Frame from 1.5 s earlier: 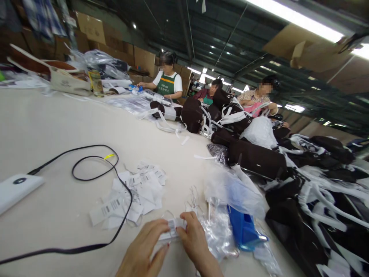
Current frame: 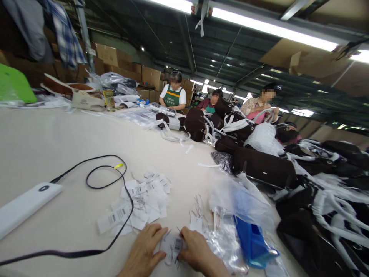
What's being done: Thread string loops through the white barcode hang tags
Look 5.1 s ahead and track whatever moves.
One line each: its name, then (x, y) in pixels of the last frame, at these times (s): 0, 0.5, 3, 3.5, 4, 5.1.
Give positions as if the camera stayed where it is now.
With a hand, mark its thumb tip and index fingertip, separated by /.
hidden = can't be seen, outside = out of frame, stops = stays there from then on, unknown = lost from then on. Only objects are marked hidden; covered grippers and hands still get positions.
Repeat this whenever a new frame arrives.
stack of white barcode hang tags: (172, 245) (169, 248) hidden hidden (173, 224) (173, 224)
small shiny clear plastic bag: (224, 240) (224, 240) (221, 231) (225, 237) (224, 243) (242, 244)
right hand: (184, 255)/(181, 240) (183, 257)/(178, 244) (228, 225)/(230, 230) (236, 242)/(235, 242) (227, 256)/(229, 259) (269, 266)/(267, 269)

